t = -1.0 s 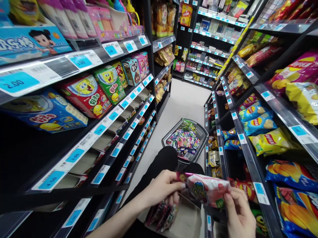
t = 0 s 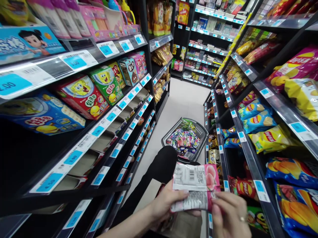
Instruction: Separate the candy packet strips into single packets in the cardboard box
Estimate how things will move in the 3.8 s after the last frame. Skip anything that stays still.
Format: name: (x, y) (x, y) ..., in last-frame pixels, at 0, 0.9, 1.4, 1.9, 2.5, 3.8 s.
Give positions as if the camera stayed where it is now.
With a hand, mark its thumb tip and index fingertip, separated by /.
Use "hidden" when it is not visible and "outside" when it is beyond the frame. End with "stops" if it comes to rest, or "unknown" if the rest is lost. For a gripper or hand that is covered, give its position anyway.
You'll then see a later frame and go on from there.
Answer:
pink QQ candy packet: (196, 187) (202, 199) (207, 204) (204, 193) (185, 141) hidden
left hand: (191, 196)/(197, 178) (191, 190)/(191, 196) (185, 194)/(192, 187) (185, 178)/(179, 195) (174, 209)/(177, 199) (192, 207)/(187, 173)
right hand: (210, 200)/(210, 196) (218, 203)/(216, 209) unknown

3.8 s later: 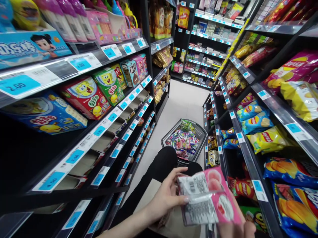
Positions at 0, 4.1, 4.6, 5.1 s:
pink QQ candy packet: (208, 198) (203, 210) (210, 199) (204, 189)
left hand: (192, 204)/(187, 172) (194, 195)/(191, 189) (196, 206)/(199, 210) (188, 197)/(189, 207)

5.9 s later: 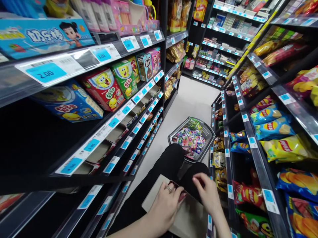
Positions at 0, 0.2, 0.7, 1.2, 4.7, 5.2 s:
pink QQ candy packet: hidden (189, 204) (204, 220) (211, 214) (213, 195) (219, 205)
left hand: (176, 203)/(184, 195) (184, 214)/(186, 213) (195, 237)/(198, 190) (202, 223)/(198, 183) (215, 220)/(214, 189) (207, 207)/(206, 177)
right hand: (193, 178)/(192, 179) (190, 203)/(190, 196) unknown

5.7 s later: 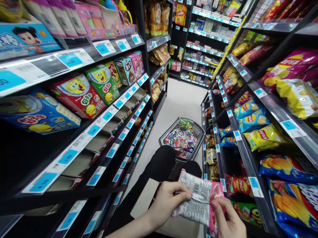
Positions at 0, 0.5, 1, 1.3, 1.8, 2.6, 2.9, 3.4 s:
pink QQ candy packet: (198, 200) (198, 208) (201, 197) (201, 189) (205, 188) hidden hidden hidden
pink QQ candy packet: hidden hidden hidden hidden hidden hidden (181, 199) (206, 201)
left hand: (192, 195)/(192, 201) (182, 197)/(187, 192) (185, 198)/(180, 208) (187, 191)/(178, 206) (194, 201)/(196, 203) (159, 210)/(166, 190) (180, 213)/(184, 199) (190, 211)/(185, 178)
right hand: (213, 201)/(211, 205) (223, 203)/(217, 207) unknown

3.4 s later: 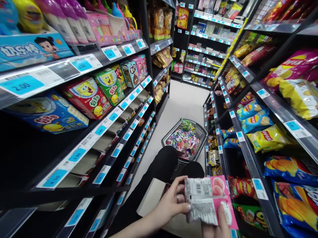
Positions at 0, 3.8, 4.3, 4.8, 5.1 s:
pink QQ candy packet: (209, 200) (198, 201) (191, 207) (201, 197) (206, 185)
left hand: (193, 209)/(188, 178) (186, 201)/(187, 196) (184, 194)/(182, 190) (186, 198)/(184, 210) (170, 194)/(169, 191)

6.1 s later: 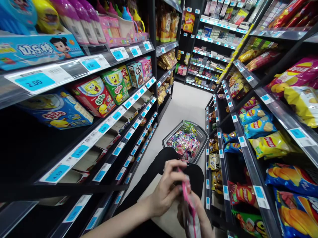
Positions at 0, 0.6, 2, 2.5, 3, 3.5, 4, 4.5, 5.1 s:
pink QQ candy packet: (190, 208) (189, 188) (197, 228) (188, 179) (190, 187) (197, 198) (200, 204) (202, 200) (199, 197)
left hand: (179, 186)/(186, 179) (180, 188)/(179, 171) outside/(190, 228) (187, 184)/(192, 177) (178, 197)/(183, 174) (189, 190)/(184, 194) (181, 204)/(191, 191) (186, 191)/(187, 184) (189, 199)/(185, 166)
right hand: (198, 199)/(183, 187) (212, 196)/(213, 182) unknown

